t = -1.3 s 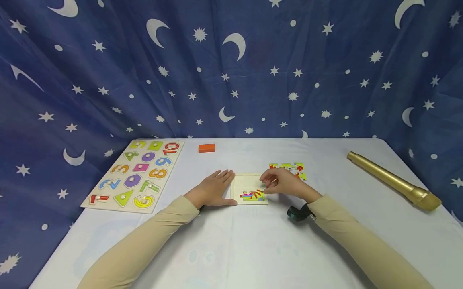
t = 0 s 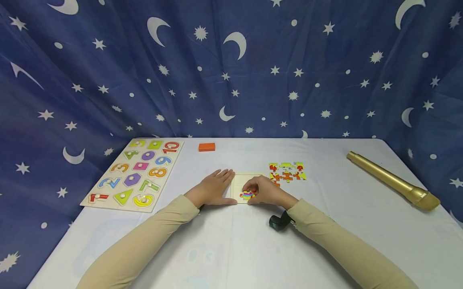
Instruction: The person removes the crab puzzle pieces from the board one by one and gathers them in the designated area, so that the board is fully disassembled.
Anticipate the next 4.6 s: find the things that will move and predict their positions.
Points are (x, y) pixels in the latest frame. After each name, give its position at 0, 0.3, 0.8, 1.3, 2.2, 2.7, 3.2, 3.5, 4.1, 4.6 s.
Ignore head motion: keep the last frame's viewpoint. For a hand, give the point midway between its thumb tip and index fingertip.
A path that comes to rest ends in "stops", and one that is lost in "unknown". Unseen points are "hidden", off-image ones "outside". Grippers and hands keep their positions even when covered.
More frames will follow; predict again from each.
jigsaw piece with purple, yellow and green stripes: (247, 196) (247, 196) (247, 196) (248, 196) (245, 195) (244, 195) (245, 195) (253, 188) (288, 184) (289, 188)
right hand: (245, 198) (245, 198) (245, 198) (246, 197) (246, 196) (246, 197) (246, 196) (255, 190) (289, 184) (291, 187)

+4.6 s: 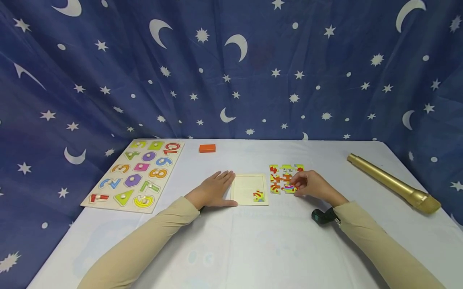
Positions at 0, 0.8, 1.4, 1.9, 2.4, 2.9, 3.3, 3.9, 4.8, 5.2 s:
yellow corner jigsaw piece with red crab legs: (258, 196) (258, 196) (258, 196) (257, 196) (252, 196) (252, 197) (250, 197) (258, 191) (302, 189) (303, 189)
right hand: (292, 189) (288, 188) (259, 194) (255, 195) (251, 197) (250, 198) (249, 198) (257, 192) (304, 189) (305, 191)

